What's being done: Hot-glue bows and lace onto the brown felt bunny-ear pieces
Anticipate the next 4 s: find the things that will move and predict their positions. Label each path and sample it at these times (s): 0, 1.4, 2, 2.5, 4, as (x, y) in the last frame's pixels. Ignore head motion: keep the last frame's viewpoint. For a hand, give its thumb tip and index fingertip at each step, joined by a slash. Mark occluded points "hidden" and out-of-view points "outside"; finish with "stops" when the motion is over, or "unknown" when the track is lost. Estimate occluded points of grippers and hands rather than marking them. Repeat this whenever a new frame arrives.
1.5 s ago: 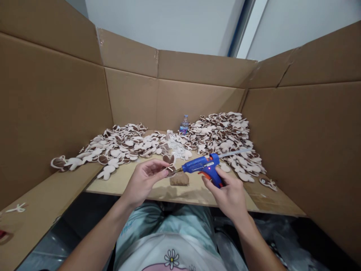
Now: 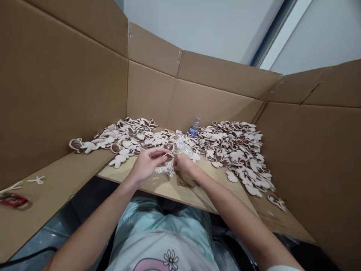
brown felt bunny piece: (168, 155) (167, 154) (180, 162) (196, 171) (204, 187)
small white lace piece: hidden (174, 157) (196, 185) (204, 190) (204, 200)
left hand: (169, 157)/(169, 153) (166, 157)/(168, 152) (180, 167)/(177, 168) (195, 186)/(199, 179) (204, 198)/(202, 196)
right hand: (169, 166)/(171, 164) (170, 159)/(174, 158) (195, 188)/(199, 187) (207, 195)/(208, 194) (208, 202)/(213, 189)

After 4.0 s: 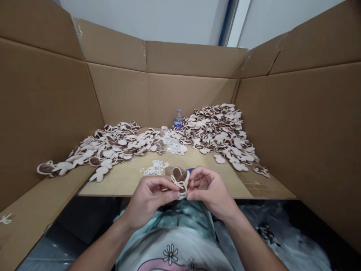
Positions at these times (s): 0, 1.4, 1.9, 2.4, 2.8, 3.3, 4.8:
blue hot glue gun: (191, 171) (191, 171) (199, 175) (199, 159) (196, 161) (186, 174) (191, 168)
brown felt bunny piece: hidden hidden hidden (142, 160) (164, 178) (173, 188) (164, 170)
left hand: (180, 194)/(179, 192) (124, 163)/(121, 159) (108, 168)/(107, 163) (147, 164)/(145, 154) (168, 175)/(169, 168) (182, 200)/(171, 178) (172, 180)/(170, 172)
right hand: (186, 196)/(191, 180) (205, 171)/(203, 171) (207, 182)/(208, 183) (201, 168)/(200, 167) (189, 174)/(195, 166) (185, 187)/(185, 181) (193, 174)/(197, 174)

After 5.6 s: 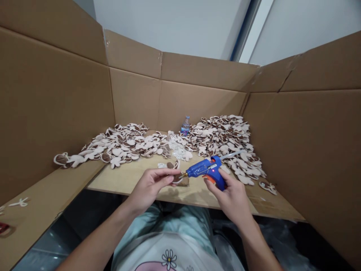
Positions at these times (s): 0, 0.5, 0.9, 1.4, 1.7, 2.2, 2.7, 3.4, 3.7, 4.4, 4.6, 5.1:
blue hot glue gun: (209, 169) (210, 169) (211, 169) (206, 176) (202, 180) (200, 182) stops
brown felt bunny piece: (175, 172) (175, 172) (175, 171) (168, 166) (160, 161) (158, 160) (158, 161) (157, 158) (140, 155) (147, 157) (155, 158) (177, 172)
left hand: (175, 178)/(180, 172) (175, 177)/(179, 172) (175, 177)/(179, 173) (169, 171)/(172, 167) (160, 163)/(164, 160) (158, 161)/(161, 163) (158, 161)/(161, 162) (157, 159)/(159, 157) (141, 153)/(144, 153) (147, 156)/(149, 155) (155, 161)/(157, 158) (175, 180)/(179, 176)
right hand: (207, 179)/(208, 179) (208, 179)/(209, 179) (210, 179)/(211, 179) (206, 180)/(209, 186) (202, 182)/(208, 190) (171, 168)/(170, 167) (163, 167)/(163, 164) (173, 156)/(177, 155) (142, 222)/(138, 214) (129, 250)/(129, 255) (133, 238)/(132, 239) (197, 193)/(192, 192)

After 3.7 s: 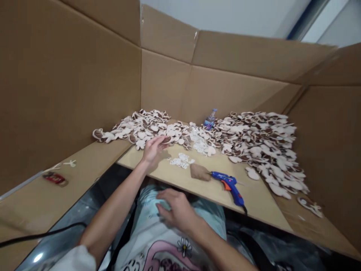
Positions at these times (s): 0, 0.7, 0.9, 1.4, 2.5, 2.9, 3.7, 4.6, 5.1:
blue hot glue gun: (228, 184) (228, 184) (228, 184) (228, 184) (228, 184) (228, 184) (228, 184) (233, 176) (235, 173)
brown felt bunny piece: (166, 140) (174, 143) (183, 145) (209, 163) (223, 180) (223, 183) (222, 158) hidden hidden
small white lace piece: hidden hidden hidden (230, 187) (227, 195) (223, 195) hidden hidden hidden
left hand: (167, 138)/(169, 139) (175, 141)/(176, 141) (183, 148)/(185, 146) (207, 172)/(212, 168) (222, 196)/(228, 193) (222, 192)/(223, 190) (203, 170)/(202, 167) (180, 150)/(179, 147) (196, 143)/(197, 139)
right hand: (163, 202)/(159, 194) (147, 221)/(147, 226) (153, 213)/(152, 214) (231, 190)/(229, 189) (230, 199)/(240, 186) (240, 205)/(235, 171) (228, 170)/(225, 167) (233, 184)/(239, 189) (235, 181)/(241, 184)

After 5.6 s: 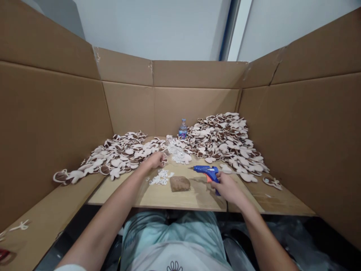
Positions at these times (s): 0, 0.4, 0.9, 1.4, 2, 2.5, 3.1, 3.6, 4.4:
blue hot glue gun: (209, 174) (203, 167) (194, 173) (192, 174) (192, 174) (200, 170) (198, 188) (195, 198) (195, 198)
brown felt bunny piece: (162, 160) (162, 165) (168, 171) (167, 172) (167, 172) (166, 172) (155, 168) (152, 167) (152, 167)
left hand: (168, 156)/(167, 153) (167, 165)/(161, 166) (169, 178)/(172, 173) (169, 178)/(172, 173) (169, 178)/(171, 174) (168, 178)/(171, 174) (156, 170)/(159, 166) stops
right hand: (211, 182)/(213, 182) (204, 178)/(205, 170) (199, 183)/(202, 183) (202, 182)/(203, 183) (204, 181)/(204, 180) (207, 178)/(208, 177) (206, 185)/(212, 188) (163, 167)/(163, 163) (163, 168)/(163, 166)

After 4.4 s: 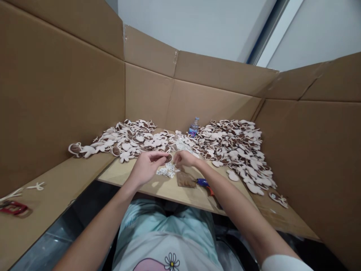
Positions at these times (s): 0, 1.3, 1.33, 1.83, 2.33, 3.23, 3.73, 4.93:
blue hot glue gun: (205, 186) (205, 186) (205, 186) (205, 186) (205, 186) (205, 186) (211, 186) (223, 169)
brown felt bunny piece: (168, 157) (181, 162) (181, 162) (184, 165) (186, 173) hidden hidden hidden
left hand: (168, 159)/(171, 157) (185, 173)/(186, 169) (185, 174)/(186, 170) (187, 176)/(189, 175) (195, 186)/(185, 180) (168, 164)/(167, 171) unknown
right hand: (171, 160)/(171, 159) (189, 172)/(193, 173) (189, 173)/(194, 174) (194, 173)/(198, 176) (207, 182)/(204, 174) (208, 179)/(206, 168) (216, 196)/(218, 196) (215, 176)/(220, 177)

